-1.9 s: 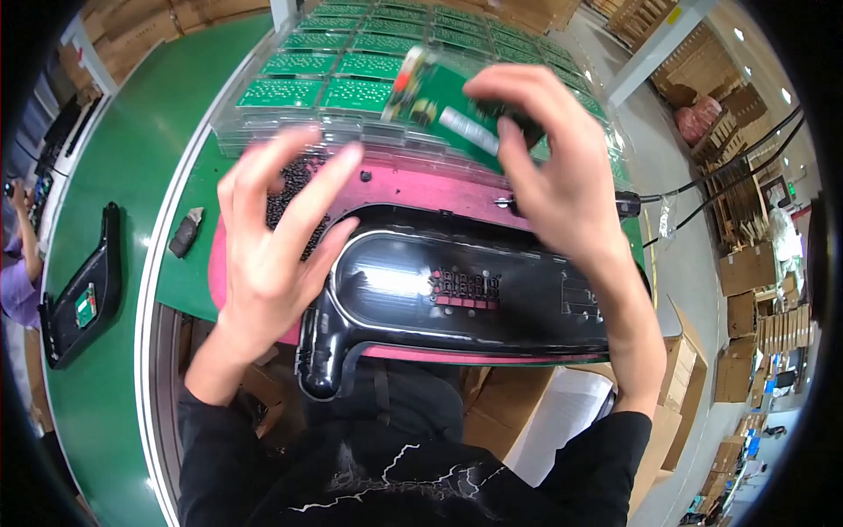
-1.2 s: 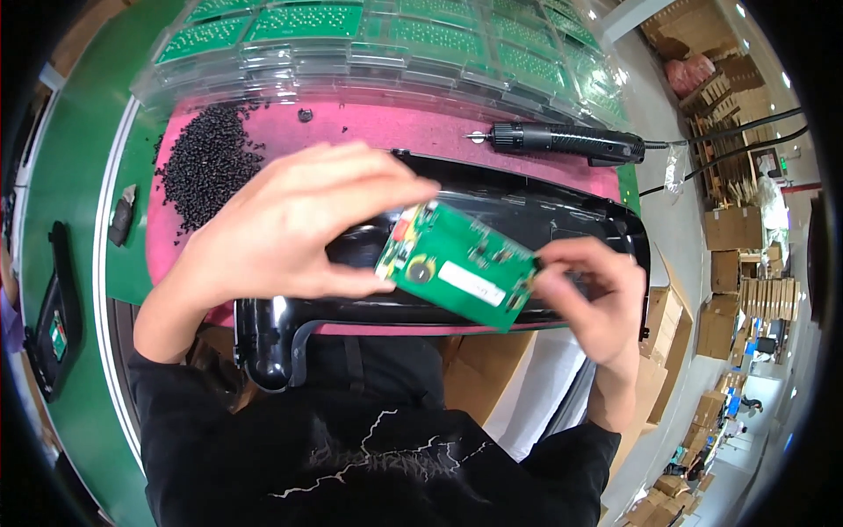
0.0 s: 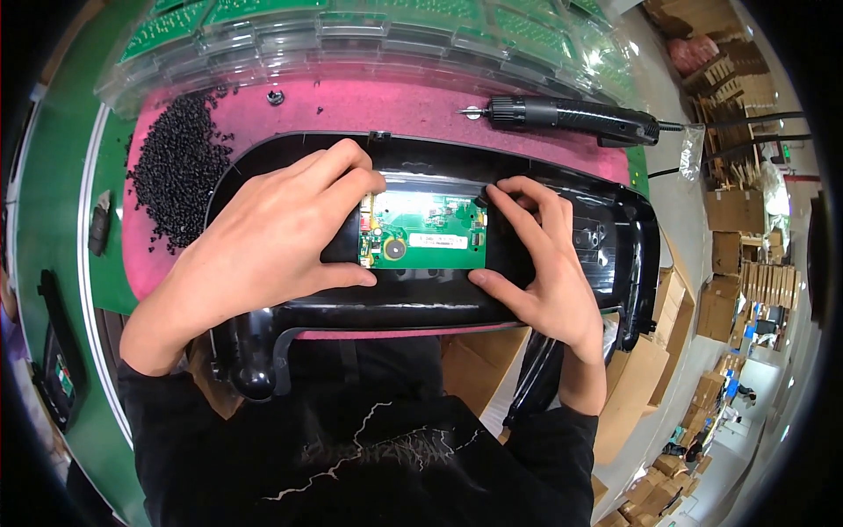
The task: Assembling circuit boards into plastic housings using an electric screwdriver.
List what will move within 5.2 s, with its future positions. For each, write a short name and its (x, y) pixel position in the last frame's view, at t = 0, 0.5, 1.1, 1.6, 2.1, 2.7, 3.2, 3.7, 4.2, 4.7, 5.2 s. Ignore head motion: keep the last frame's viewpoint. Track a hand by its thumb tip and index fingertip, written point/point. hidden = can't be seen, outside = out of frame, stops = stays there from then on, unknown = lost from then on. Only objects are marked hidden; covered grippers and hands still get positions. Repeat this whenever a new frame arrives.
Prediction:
black electric screwdriver: (570, 120) (570, 120) (581, 120) (591, 81) (586, 180) (637, 330) (625, 324) (657, 284) (641, 216) (628, 192) (605, 323)
left hand: (348, 274)/(378, 194) (285, 91)/(282, 67) (232, 168)/(242, 140) (235, 154)/(244, 136) (351, 196)/(365, 176) (376, 247)/(378, 206) (375, 229)/(380, 210) (354, 190)/(367, 168) (355, 231)/(394, 216) (329, 222)/(388, 213) (390, 257)/(412, 213)
right hand: (484, 273)/(498, 195) (440, 408)/(423, 423) (637, 120)/(657, 106) (631, 60)/(619, 46) (762, 188)/(682, 88) (762, 450)/(778, 345) (741, 461)/(763, 354) (785, 386)/(760, 250) (752, 236)/(656, 148) (732, 218)/(605, 127) (735, 470)/(757, 357)

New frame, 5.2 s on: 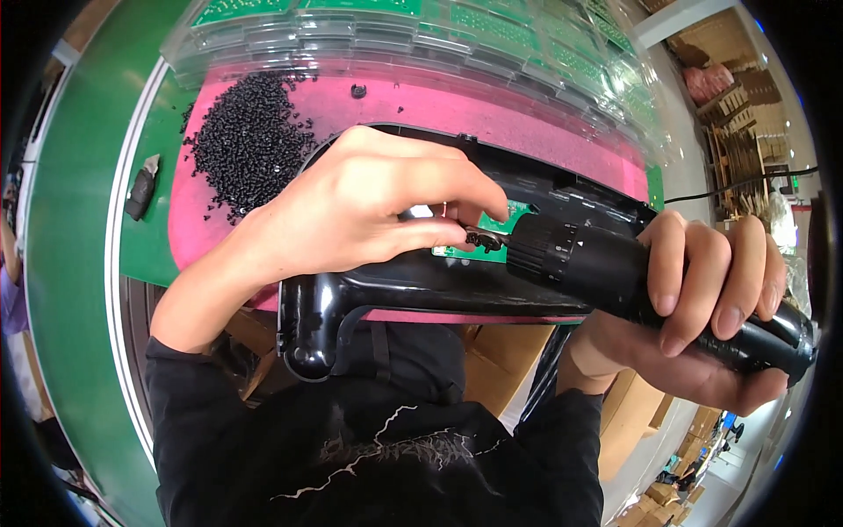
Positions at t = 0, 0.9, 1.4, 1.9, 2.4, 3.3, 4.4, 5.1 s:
black electric screwdriver: (652, 290) (625, 199) (611, 142) (610, 173) (602, 147) (645, 305) (597, 248) (615, 298)
left hand: (465, 243)/(493, 205) (439, 164)/(455, 122) (413, 197)/(436, 157) (415, 214)/(434, 184) (414, 210)/(435, 185) (452, 265)/(464, 244) (443, 199)/(433, 180) (434, 247)/(443, 222)
right hand: (758, 408)/(761, 315) (758, 266)/(645, 150) (672, 144)/(550, 93) (742, 179)/(613, 111) (712, 148)/(553, 92) (754, 425)/(762, 334) (700, 396)/(606, 223) (731, 442)/(693, 275)

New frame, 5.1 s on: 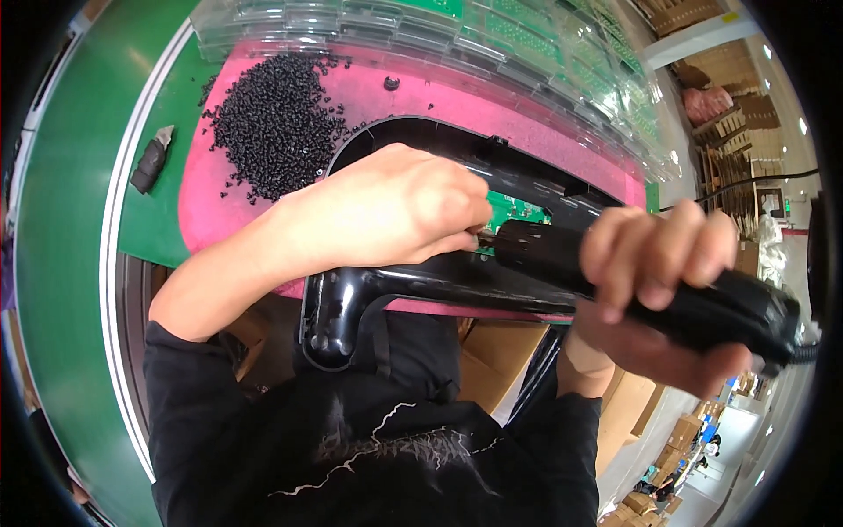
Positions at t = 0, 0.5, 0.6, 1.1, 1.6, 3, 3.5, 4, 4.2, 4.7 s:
black plastic housing: (481, 235) (481, 235) (481, 235) (481, 235) (481, 235) (235, 84) hidden (63, 171) (53, 227) (53, 227)
green circuit board: (503, 219) (503, 219) (503, 219) (503, 219) (503, 219) (184, 84) hidden hidden hidden (49, 249)
black electric screwdriver: (641, 283) (671, 311) (681, 307) (668, 267) (666, 264) (622, 180) stops
black plastic housing: hidden hidden hidden hidden hidden hidden hidden hidden (520, 368) (612, 435)
left hand: (455, 241)/(466, 217) (473, 307)/(529, 229) (447, 265)/(513, 181) (430, 247)/(487, 191) (445, 242)/(492, 184) (81, 191)/(72, 158) unknown
right hand: (735, 409)/(699, 270) (744, 418)/(752, 340) (731, 417)/(737, 318) (731, 334)/(687, 249) (713, 361)/(677, 253) (648, 363)/(657, 363) (481, 348)/(490, 349) (496, 372)/(500, 374) (512, 373)/(511, 379) (672, 440)/(669, 420)

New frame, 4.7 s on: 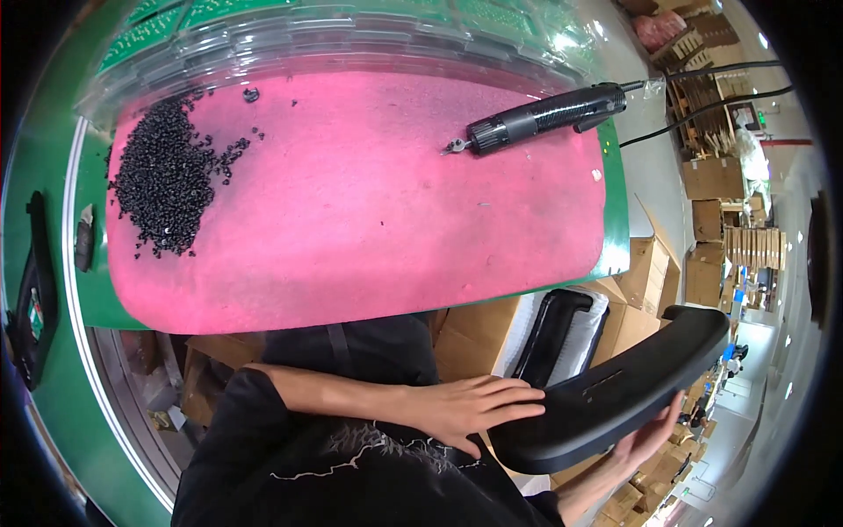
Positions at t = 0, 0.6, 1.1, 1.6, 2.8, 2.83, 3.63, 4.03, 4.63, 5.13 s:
black electric screwdriver: (547, 116) (547, 116) (547, 116) (547, 116) (547, 116) (547, 116) (547, 116) (547, 116) (547, 116) (551, 59)
black plastic housing: (613, 395) (419, 240) (422, 233) (406, 237) stops
green circuit board: hidden outside outside outside (413, 239) (413, 234) (406, 231) stops
left hand: (481, 451)/(541, 401) (235, 313)/(202, 243) (290, 179)/(298, 152) (295, 148)/(294, 53) (347, 284)/(363, 202) (347, 277)/(362, 196) (338, 275)/(363, 193) (347, 275)/(368, 189) (239, 148)/(236, 124) (242, 123)/(235, 112)
right hand: (678, 395)/(671, 372) (498, 302)/(490, 231) (564, 30)/outside (544, 5)/outside (477, 277)/(488, 211) (478, 266)/(487, 201) (472, 260)/(474, 197) (475, 261)/(478, 196) (620, 114)/(626, 85) (558, 38)/(539, 15)

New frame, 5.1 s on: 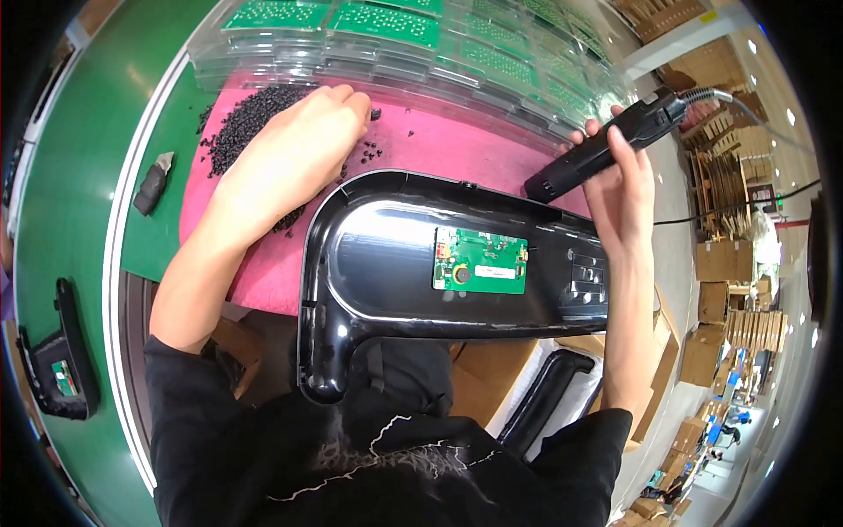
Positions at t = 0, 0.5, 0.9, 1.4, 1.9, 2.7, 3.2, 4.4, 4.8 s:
black electric screwdriver: (606, 145) (651, 265) (625, 290) (644, 281) (644, 266) (637, 247) (622, 313) (596, 225) (605, 215)
left hand: (355, 133)/(351, 122) (451, 233)/(458, 214) (442, 246)/(459, 227) (439, 230)/(463, 219) (413, 257)/(450, 252) (391, 256)/(447, 246) (460, 266)/(486, 233) (426, 230)/(462, 199) (436, 231)/(472, 200)
right hand: (616, 131)/(604, 107) (775, 349)/(760, 241) (727, 410)/(728, 273) (726, 365)/(686, 243) (707, 280)/(658, 219) (699, 263)/(631, 199) (727, 415)/(723, 317) (629, 245)/(553, 178) (649, 246)/(550, 168)

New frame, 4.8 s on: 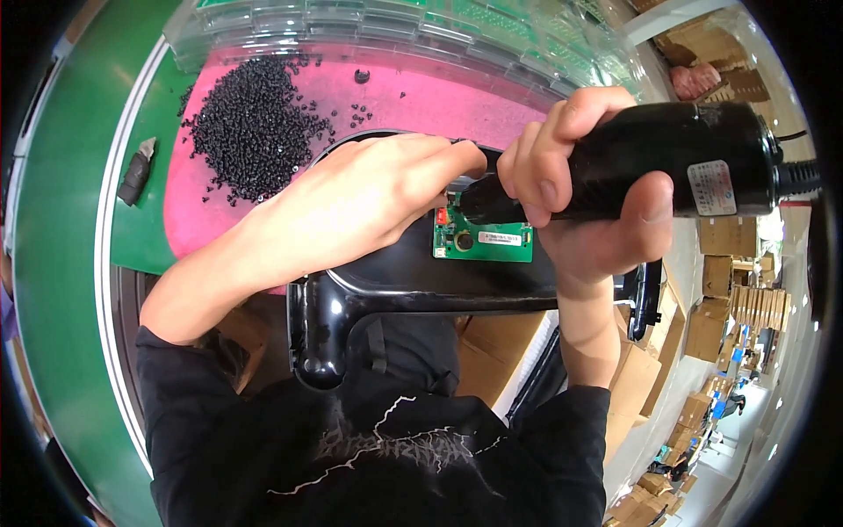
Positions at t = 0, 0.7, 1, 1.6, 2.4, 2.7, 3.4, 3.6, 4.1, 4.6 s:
black electric screwdriver: (622, 167) (644, 262) (642, 268) (643, 280) (657, 264) (662, 255) (630, 287) (623, 282) (635, 271) (614, 272)
left hand: (433, 195)/(472, 159) (453, 222)/(485, 187) (449, 218)/(479, 183) (449, 234)/(465, 214) (434, 219)/(438, 198) (435, 215)/(435, 199) (432, 227)/(450, 205) (436, 239)/(440, 203) (445, 271)/(453, 216) (413, 145)/(429, 110)
right hand: (682, 195)/(557, 114) (771, 357)/(747, 240) (743, 394)/(738, 267) (717, 409)/(722, 283) (722, 324)/(666, 235) (707, 297)/(639, 206) (749, 395)/(752, 324) (749, 397)/(752, 293) (764, 389)/(747, 254) (668, 418)/(603, 246)

